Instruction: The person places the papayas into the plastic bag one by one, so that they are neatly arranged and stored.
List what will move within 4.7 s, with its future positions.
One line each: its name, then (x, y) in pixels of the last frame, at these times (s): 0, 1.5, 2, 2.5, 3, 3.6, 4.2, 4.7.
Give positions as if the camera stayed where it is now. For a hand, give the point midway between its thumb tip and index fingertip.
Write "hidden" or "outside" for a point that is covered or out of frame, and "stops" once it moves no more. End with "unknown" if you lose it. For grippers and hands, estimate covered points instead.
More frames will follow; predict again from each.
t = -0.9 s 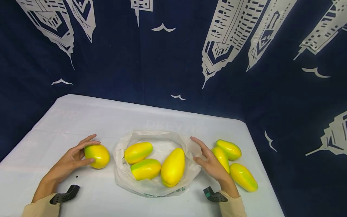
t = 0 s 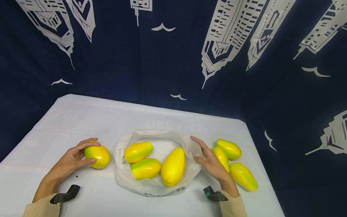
yellow-green papaya: (98, 156) (106, 144) (124, 140) (140, 140) (155, 143) (162, 146) (165, 149) (166, 151)
left hand: (102, 152) (110, 140) (131, 140) (148, 142) (163, 147) (170, 150) (173, 152) (173, 151)

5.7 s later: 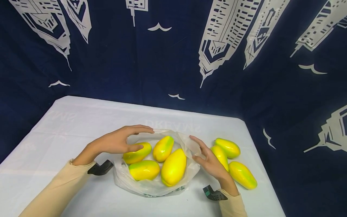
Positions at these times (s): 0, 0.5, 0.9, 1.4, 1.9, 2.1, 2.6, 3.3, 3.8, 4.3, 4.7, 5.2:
left hand: (152, 140) (127, 133) (113, 138) (121, 149) (125, 151) unknown

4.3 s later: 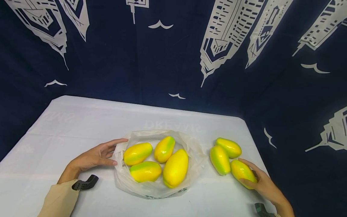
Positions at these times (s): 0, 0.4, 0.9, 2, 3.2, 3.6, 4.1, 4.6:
yellow-green papaya: (244, 174) (245, 175) (246, 172) (241, 164) (217, 148) (207, 145) (195, 141) (178, 139)
right hand: (242, 169) (242, 169) (245, 167) (241, 159) (220, 143) (210, 141) (199, 140) (182, 139)

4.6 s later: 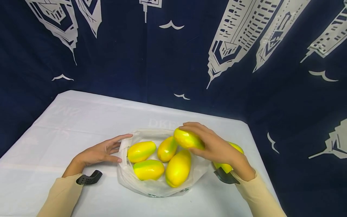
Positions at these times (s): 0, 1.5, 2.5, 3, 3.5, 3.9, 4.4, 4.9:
yellow-green papaya: (189, 139) (157, 138) (156, 136) (157, 136) (158, 138) (159, 138) stops
right hand: (188, 139) (159, 140) (160, 137) (160, 137) (164, 141) (165, 138) (172, 133) (192, 130)

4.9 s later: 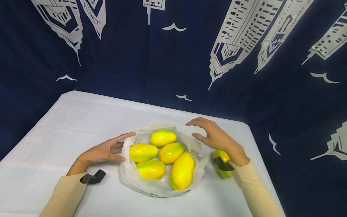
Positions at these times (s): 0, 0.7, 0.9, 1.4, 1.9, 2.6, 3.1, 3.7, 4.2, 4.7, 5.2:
yellow-green papaya: (233, 151) (233, 151) (233, 151) (233, 151) (233, 151) (233, 152) (234, 152) (234, 150) (235, 148) (232, 145) (228, 141)
right hand: (194, 131) (224, 142) (229, 144) (237, 144) (239, 147) (236, 149) (236, 148) (237, 147) (239, 145) (236, 142) (232, 139)

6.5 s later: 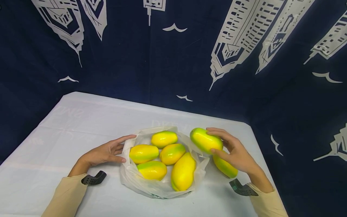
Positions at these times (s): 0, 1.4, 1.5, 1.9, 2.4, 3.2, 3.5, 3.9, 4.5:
yellow-green papaya: (207, 141) (175, 143) (176, 142) (176, 140) (174, 138) stops
right hand: (212, 142) (177, 145) (179, 144) (179, 142) (179, 140) (193, 135) (207, 133) (219, 140) (225, 149)

